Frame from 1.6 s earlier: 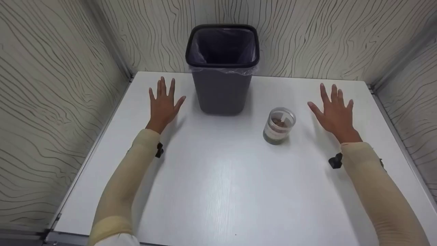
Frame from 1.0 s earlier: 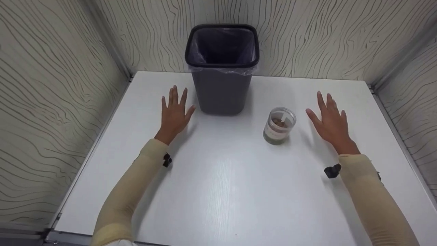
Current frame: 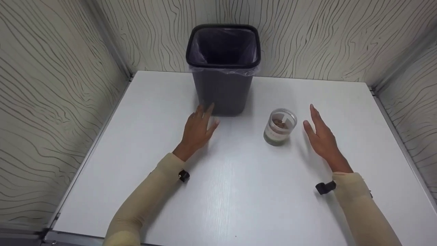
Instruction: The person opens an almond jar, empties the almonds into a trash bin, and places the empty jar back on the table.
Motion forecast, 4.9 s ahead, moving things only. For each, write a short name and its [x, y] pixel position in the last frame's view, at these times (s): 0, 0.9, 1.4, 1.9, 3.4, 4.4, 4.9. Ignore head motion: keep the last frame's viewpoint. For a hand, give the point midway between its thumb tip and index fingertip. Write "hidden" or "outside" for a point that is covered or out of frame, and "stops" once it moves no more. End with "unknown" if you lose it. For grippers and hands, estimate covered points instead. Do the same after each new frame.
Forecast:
clear round jar lid: [283, 119] [283, 119] [283, 119] [283, 119] [283, 119] [280, 119] [275, 122]
left hand: [221, 118] [245, 123] [256, 125] [267, 123] [277, 125] [274, 126] [272, 126]

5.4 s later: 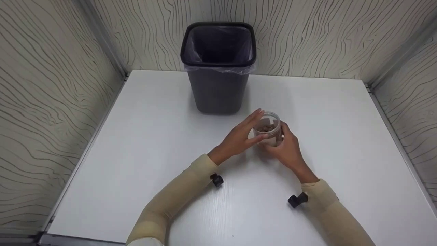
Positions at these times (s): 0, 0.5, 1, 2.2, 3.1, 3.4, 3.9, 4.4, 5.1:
clear almond jar with white and green label: [268, 133] [266, 133] [265, 132] [262, 131] [260, 128] stops
clear round jar lid: [266, 122] [264, 123] [262, 122] [259, 122] [254, 118] [253, 117] [252, 116] stops
left hand: [270, 130] [269, 132] [268, 131] [265, 130] [260, 126] [259, 124] [257, 123] stops
right hand: [273, 137] [271, 138] [270, 137] [266, 136] stops

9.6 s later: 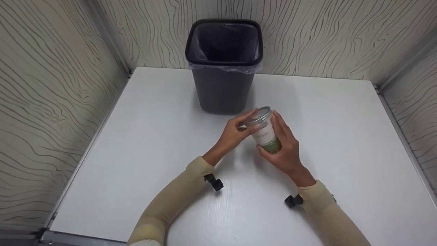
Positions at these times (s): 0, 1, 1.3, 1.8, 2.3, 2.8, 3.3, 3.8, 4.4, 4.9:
right hand: [270, 137] [274, 142] [272, 143] stops

